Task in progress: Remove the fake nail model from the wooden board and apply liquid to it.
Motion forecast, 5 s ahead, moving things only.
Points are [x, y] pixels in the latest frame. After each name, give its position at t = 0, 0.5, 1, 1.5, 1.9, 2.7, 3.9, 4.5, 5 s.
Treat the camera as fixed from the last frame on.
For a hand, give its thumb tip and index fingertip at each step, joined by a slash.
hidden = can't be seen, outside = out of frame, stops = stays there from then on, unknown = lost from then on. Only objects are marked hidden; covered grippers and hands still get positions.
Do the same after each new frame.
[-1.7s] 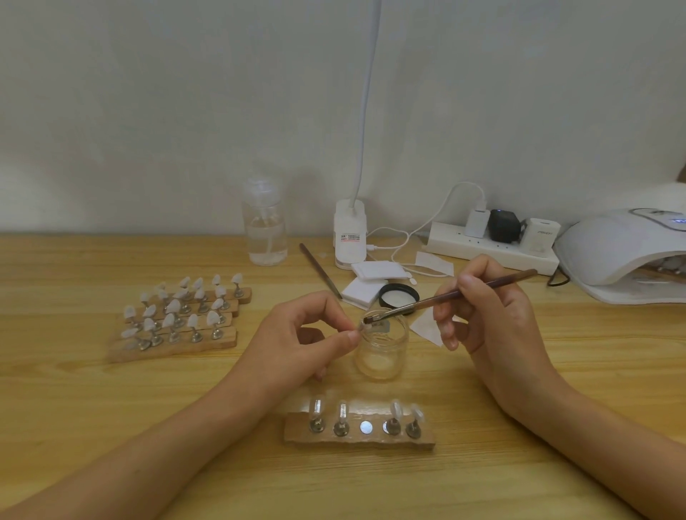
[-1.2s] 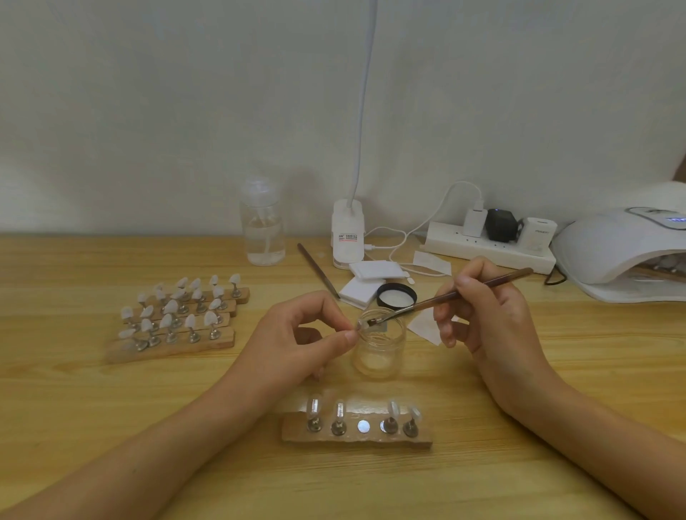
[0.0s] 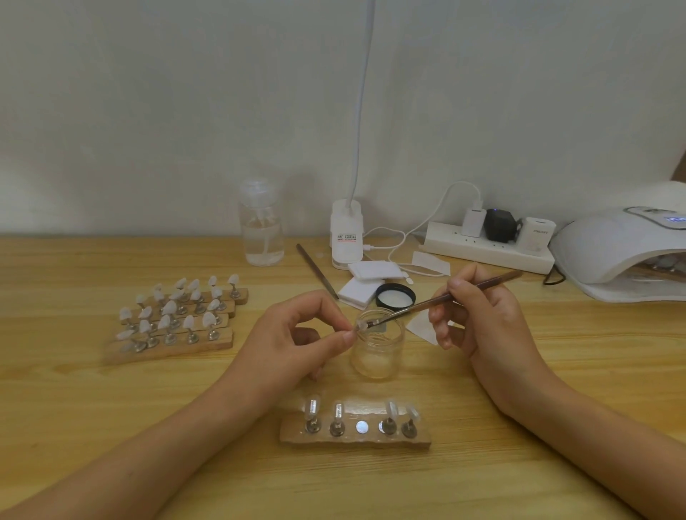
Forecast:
brown-handled nail brush: [445, 298] [440, 297] [443, 294] [444, 296] [443, 295] [450, 292] [445, 297] [486, 286] [500, 294]
right hand: [446, 276]/[447, 297] [446, 277]/[445, 296] [452, 274]/[449, 295] [453, 277]/[447, 293] [452, 271]/[448, 293] [451, 267]/[451, 291] [442, 273]/[447, 293] [486, 265]/[490, 284] [491, 280]/[497, 284]

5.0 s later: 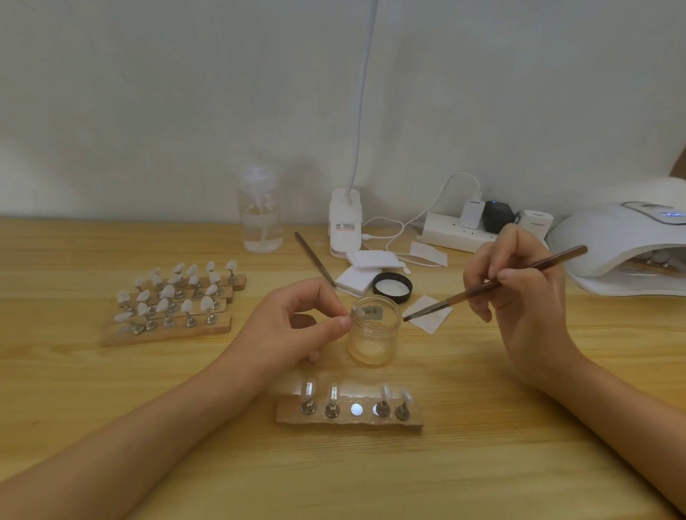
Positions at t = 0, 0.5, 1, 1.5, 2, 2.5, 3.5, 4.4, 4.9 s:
brown-handled nail brush: [495, 283] [479, 278] [468, 280] [468, 279] [468, 278] [435, 278] [440, 284] stops
fake nail on metal stand: [354, 315] [348, 295] [361, 402] [353, 405] [347, 410] stops
fake nail on metal stand: [384, 403] [384, 403] [384, 403] [384, 403] [375, 407] [366, 342] [340, 304] [354, 312] [355, 312]
left hand: [351, 322]/[341, 325] [349, 301]/[347, 299] [368, 412]/[369, 408] [354, 412]/[359, 409] [388, 421]/[379, 407] [389, 357]/[377, 351] [345, 313]/[347, 307] [352, 320]/[344, 317] [353, 321]/[343, 319]
right hand: [487, 270]/[493, 273] [482, 265]/[485, 269] [471, 266]/[472, 270] [469, 264]/[473, 270] [473, 261]/[470, 270] [419, 258]/[429, 277] [445, 263]/[440, 275] [442, 263]/[448, 280] [440, 266]/[446, 282]

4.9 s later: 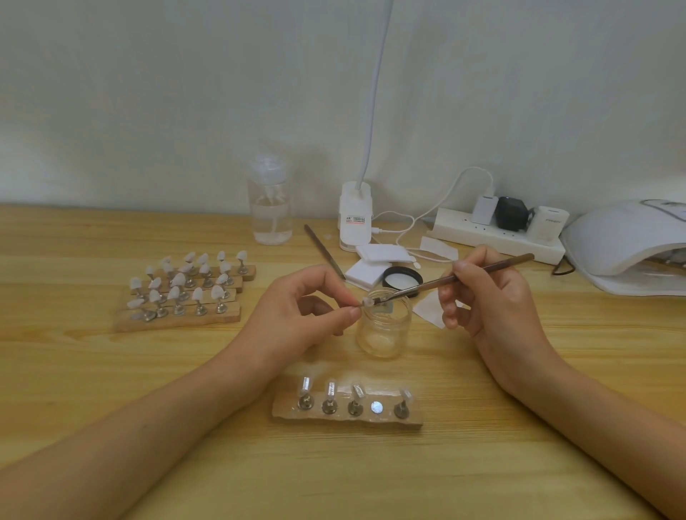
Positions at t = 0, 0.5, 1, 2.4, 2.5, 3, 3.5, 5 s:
left hand: [363, 314]/[354, 311] [363, 315]/[353, 311] [362, 316]/[352, 314] [364, 317]/[352, 313] [365, 316]/[353, 314] [368, 319]/[355, 315] [375, 322]/[359, 317] [374, 322]/[359, 319]

